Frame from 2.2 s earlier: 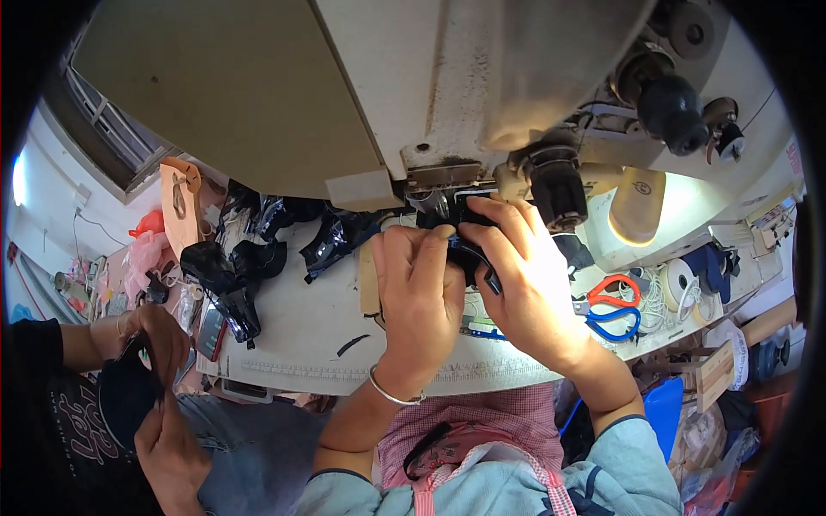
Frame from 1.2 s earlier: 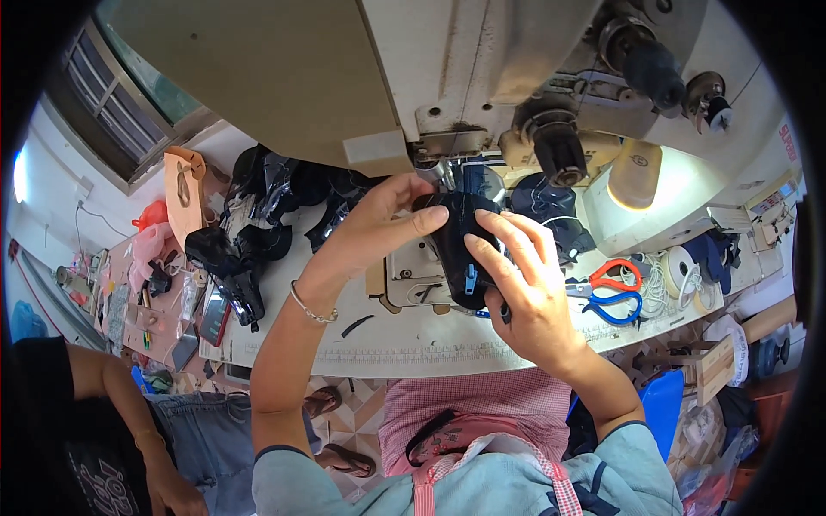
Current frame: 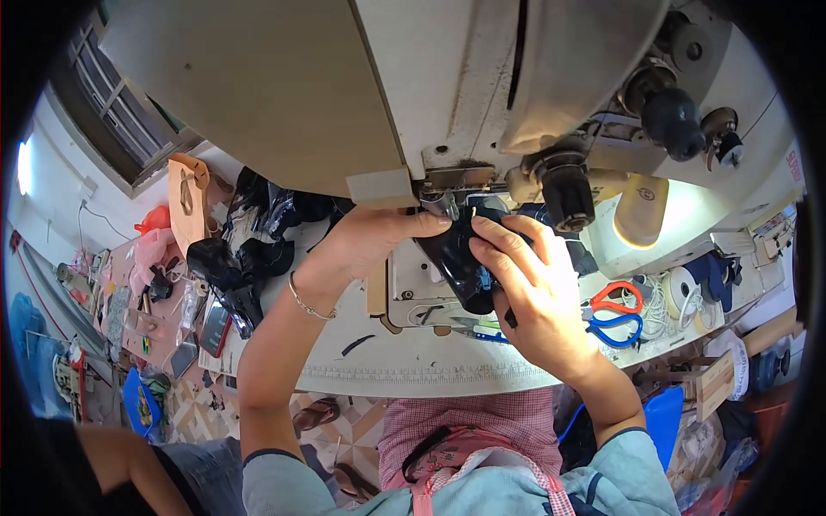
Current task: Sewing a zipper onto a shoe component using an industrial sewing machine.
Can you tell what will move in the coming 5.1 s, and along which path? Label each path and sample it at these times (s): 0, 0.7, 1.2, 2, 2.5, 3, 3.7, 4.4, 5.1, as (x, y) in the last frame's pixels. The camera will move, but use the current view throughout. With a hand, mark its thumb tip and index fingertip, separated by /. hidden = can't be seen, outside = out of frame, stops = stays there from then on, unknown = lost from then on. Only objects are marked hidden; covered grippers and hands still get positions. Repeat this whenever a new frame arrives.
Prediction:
glossy black boot upper with blue zipper: (461, 252) (457, 249) (468, 243) (470, 245) (470, 247) (465, 265) (429, 402) (433, 359) (418, 386)
left hand: (444, 220)/(453, 208) (435, 213)/(441, 199) (454, 285)/(453, 248) (444, 271)/(458, 237) (448, 261)/(456, 226) (442, 312)/(447, 295) (419, 442)/(398, 430) (402, 388)/(388, 376) (399, 403)/(386, 384)
right hand: (506, 294)/(484, 246) (493, 290)/(480, 255) (491, 292)/(473, 256) (495, 280)/(482, 245) (493, 272)/(481, 234) (478, 330)/(475, 301) (471, 393)/(472, 349) (453, 399)/(452, 380) (454, 397)/(450, 379)

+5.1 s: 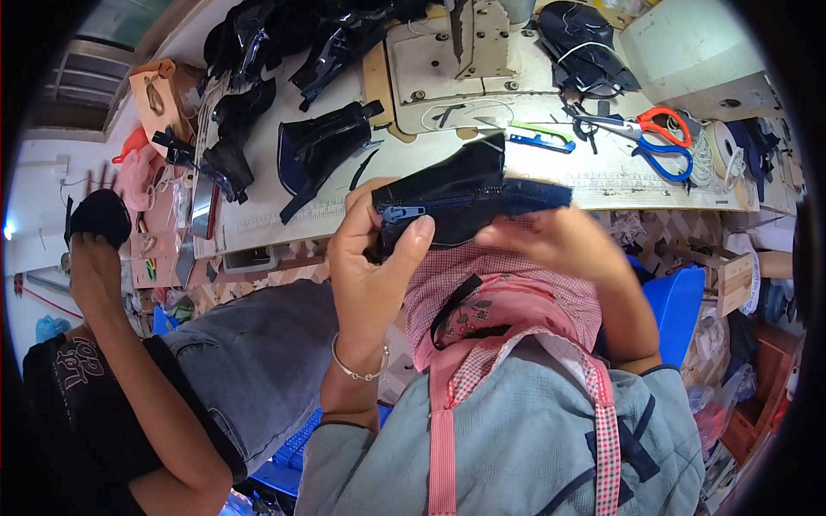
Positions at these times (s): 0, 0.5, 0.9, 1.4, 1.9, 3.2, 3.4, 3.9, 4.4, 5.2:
glossy black boot upper with blue zipper: (449, 199) (442, 200) (451, 195) (452, 199) (444, 197) (440, 152) (439, 158) (449, 154) (506, 243) (418, 188)
blue and green thread snips: (534, 137) (550, 137) (547, 203) (538, 213) (616, 182) (529, 256) (566, 240) (626, 200) (601, 196) (565, 154)
left hand: (426, 223)/(405, 202) (417, 225)/(401, 190) (427, 222)/(412, 189) (427, 227)/(411, 194) (413, 216)/(397, 184) (454, 230)/(437, 194) (453, 230)/(436, 205) (444, 231)/(445, 209) (461, 281)/(468, 282) (435, 273)/(397, 220)
right hand: (499, 210)/(490, 187) (564, 149)/(564, 131) (543, 222)/(553, 181) (527, 228)/(554, 207) (588, 193)/(619, 174) (481, 249)/(506, 226) (512, 228)/(524, 212) (609, 187)/(574, 151) (582, 218)/(554, 212) (484, 175)/(498, 155)

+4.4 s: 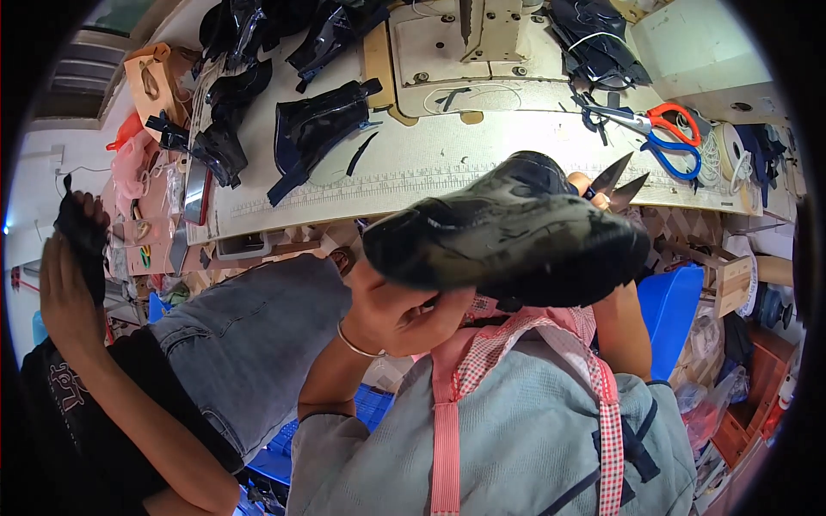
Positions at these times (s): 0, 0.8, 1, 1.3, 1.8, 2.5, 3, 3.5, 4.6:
glossy black boot upper with blue zipper: (510, 235) (419, 175) (373, 166) (390, 164) (402, 179) (438, 240) (394, 133) (411, 149) (418, 149)
blue and green thread snips: (609, 191) (577, 145) (517, 118) (530, 123) (554, 133) stops
left hand: (461, 274)/(470, 275) (435, 264)/(396, 207) (411, 201)/(402, 153) (355, 195)/(363, 139) (360, 207)/(378, 147) (424, 250)/(421, 192) (358, 146)/(350, 136) (366, 148)/(356, 139) (378, 155)/(362, 143)
right hand: (590, 212)/(561, 204) (490, 162)/(505, 143) (454, 142)/(465, 86) (546, 137)/(539, 88) (433, 162)/(432, 110) (469, 215)/(463, 177) (425, 79)/(414, 73) (432, 83)/(425, 83) (437, 78)/(432, 85)

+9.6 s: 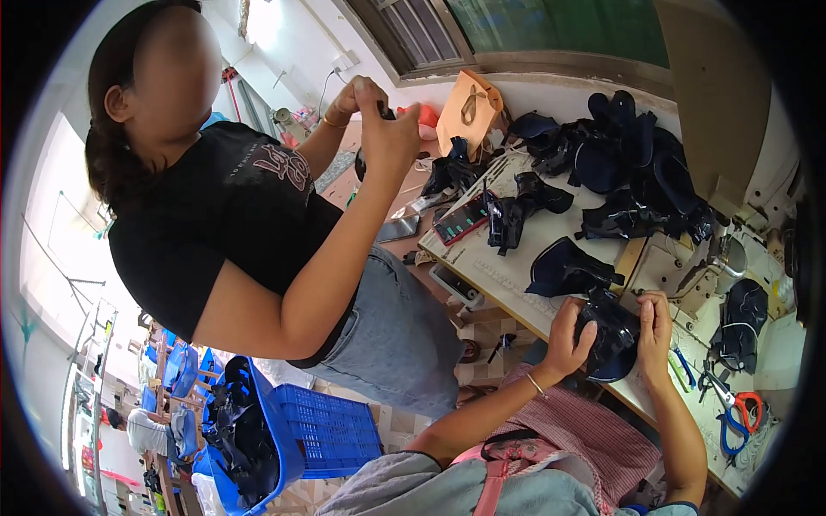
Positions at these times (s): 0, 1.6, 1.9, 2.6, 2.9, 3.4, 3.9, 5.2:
glossy black boot upper with blue zipper: (610, 335) (587, 376) (593, 383) (596, 394) stops
left hand: (593, 322)/(589, 305) (581, 346)/(583, 340) (588, 357)/(584, 352) (593, 376)/(591, 367) stops
right hand: (647, 301)/(642, 306) (605, 351)/(608, 349) (612, 355)/(615, 354) (617, 370)/(620, 374) (617, 373)/(620, 376) (615, 374)/(618, 378) (618, 374)/(621, 378) (612, 372)/(615, 375)

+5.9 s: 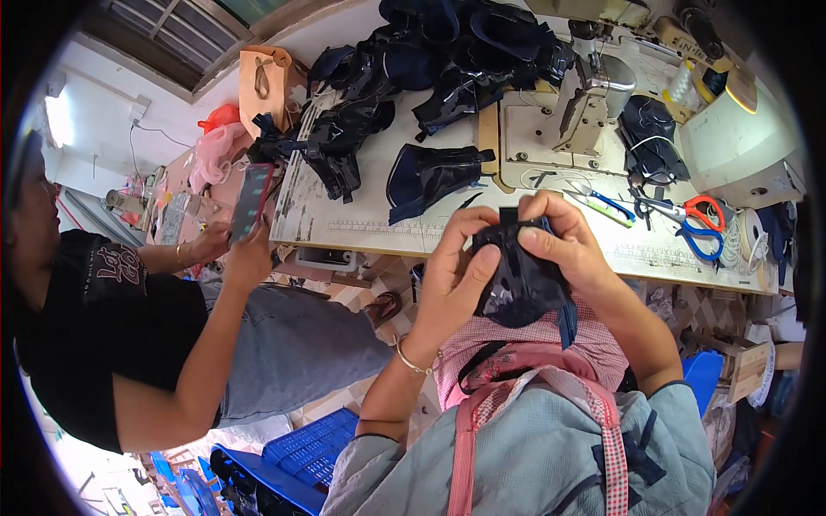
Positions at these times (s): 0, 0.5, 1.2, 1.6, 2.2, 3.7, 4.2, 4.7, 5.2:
glossy black boot upper with blue zipper: (520, 272) (508, 241) (521, 273) (523, 254) (506, 267) (534, 259) (559, 254) (556, 245) (549, 238)
left hand: (500, 254)/(496, 226) (515, 269)/(468, 183) (498, 251)/(495, 238) (468, 306)/(473, 270) (454, 244)/(493, 217) (479, 267)/(517, 232) (530, 291)/(557, 243) (539, 293)/(556, 251) (518, 275)/(537, 237)
right hand: (525, 235)/(528, 233) (514, 207)/(511, 196) (531, 236)/(528, 234) (540, 229)/(537, 216) (526, 282)/(519, 218) (574, 307)/(500, 202) (593, 238)/(522, 208) (606, 216)/(519, 213) (596, 213)/(511, 188)

